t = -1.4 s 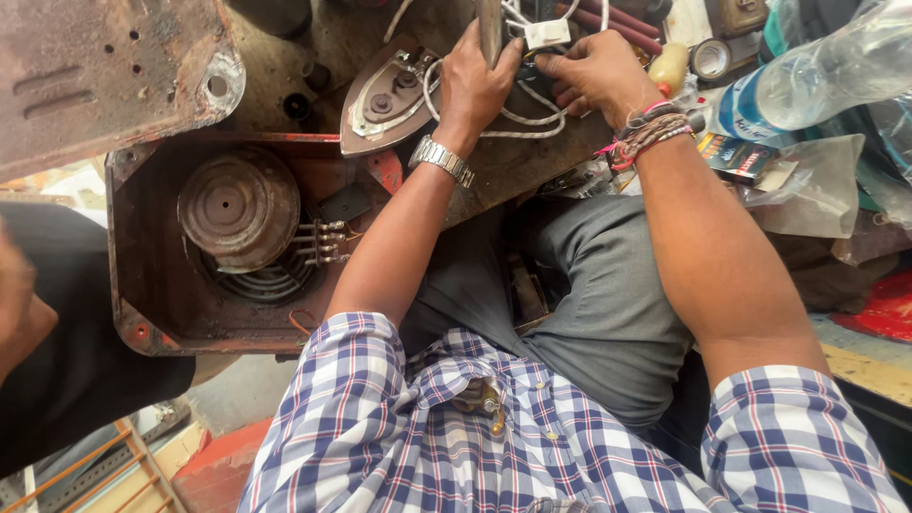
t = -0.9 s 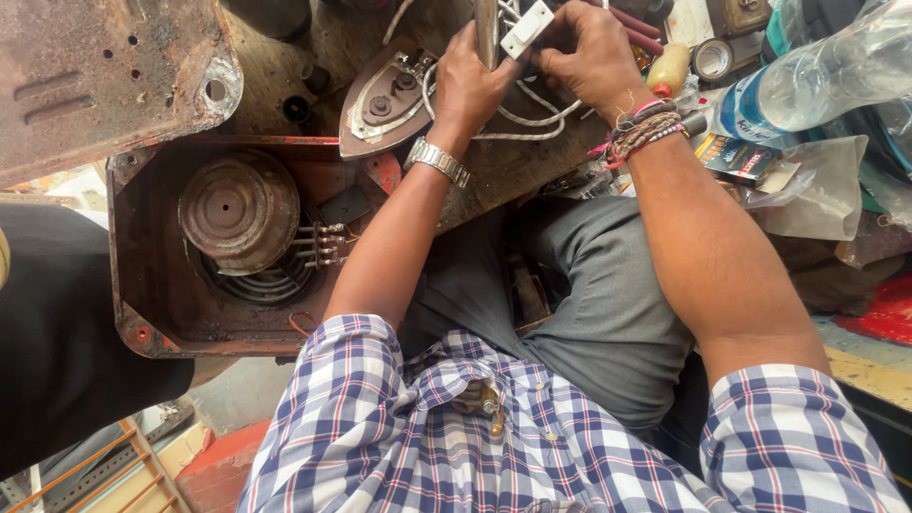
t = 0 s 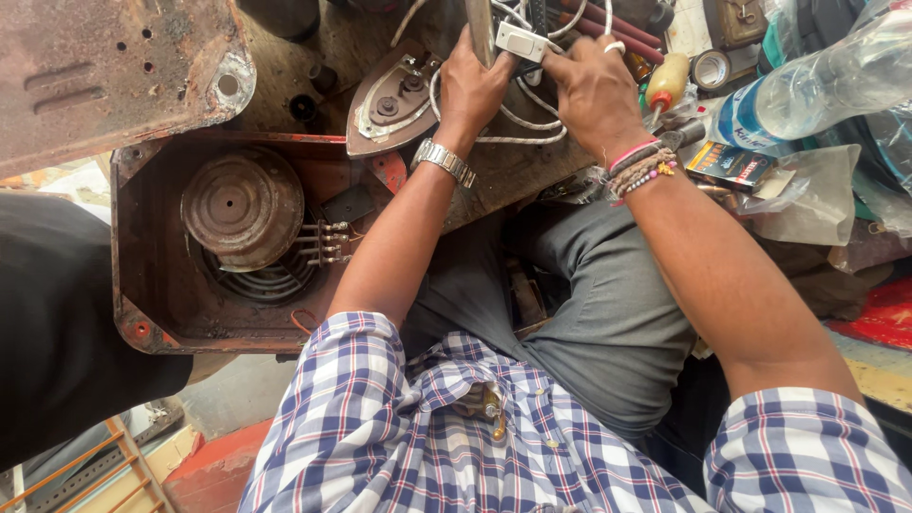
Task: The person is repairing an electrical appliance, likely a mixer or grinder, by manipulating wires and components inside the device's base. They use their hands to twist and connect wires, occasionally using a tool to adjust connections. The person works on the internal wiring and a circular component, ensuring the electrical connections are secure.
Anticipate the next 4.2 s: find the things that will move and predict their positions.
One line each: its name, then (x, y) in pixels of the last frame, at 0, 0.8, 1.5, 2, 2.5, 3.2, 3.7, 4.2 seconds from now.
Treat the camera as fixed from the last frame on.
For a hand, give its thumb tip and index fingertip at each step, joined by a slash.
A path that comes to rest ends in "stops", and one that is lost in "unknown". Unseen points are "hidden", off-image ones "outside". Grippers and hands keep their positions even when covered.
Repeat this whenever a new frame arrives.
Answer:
white rectangular connector block: (522, 41) (532, 30) (532, 30) (532, 30) (535, 29) (537, 34) (535, 41) (531, 47)
left hand: (510, 49)/(491, 29) (514, 53)/(486, 23) (515, 55)/(486, 24) (517, 62)/(480, 20) (517, 60)/(481, 18) (520, 65)/(478, 20) (518, 70)/(486, 17) (514, 62)/(476, 13)
right hand: (560, 74)/(543, 62) (566, 83)/(556, 52) (553, 107)/(537, 56) (546, 75)/(548, 61) (541, 61)/(553, 45) (541, 60)/(565, 37) (544, 66)/(556, 52) (549, 56)/(554, 47)

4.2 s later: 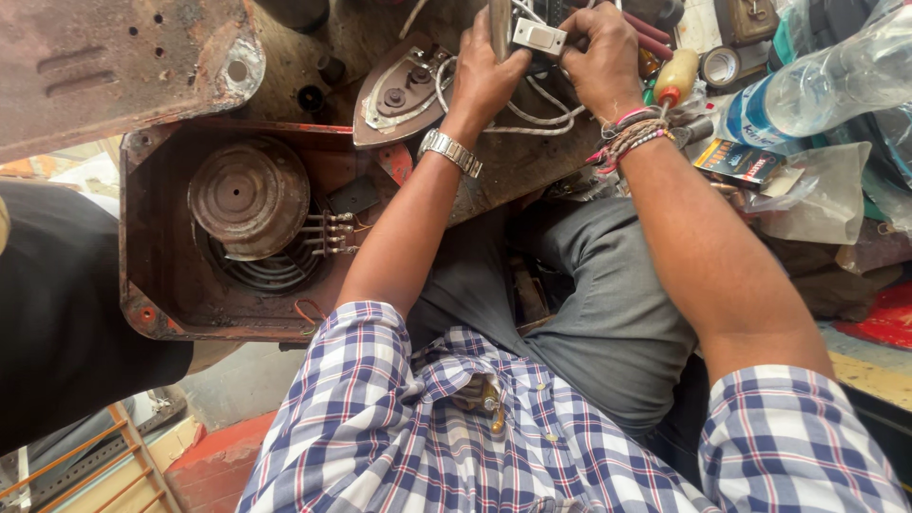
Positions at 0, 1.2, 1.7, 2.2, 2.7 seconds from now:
white rectangular connector block: (540, 37) (541, 41) (531, 50) (533, 54) (541, 53)
left hand: (522, 53)/(484, 5) (518, 64)/(500, 4) (524, 55)/(505, 5) stops
right hand: (558, 47)/(563, 38) (542, 65)/(547, 25) (543, 68)/(530, 34) (547, 62)/(553, 48) (546, 65)/(557, 45)

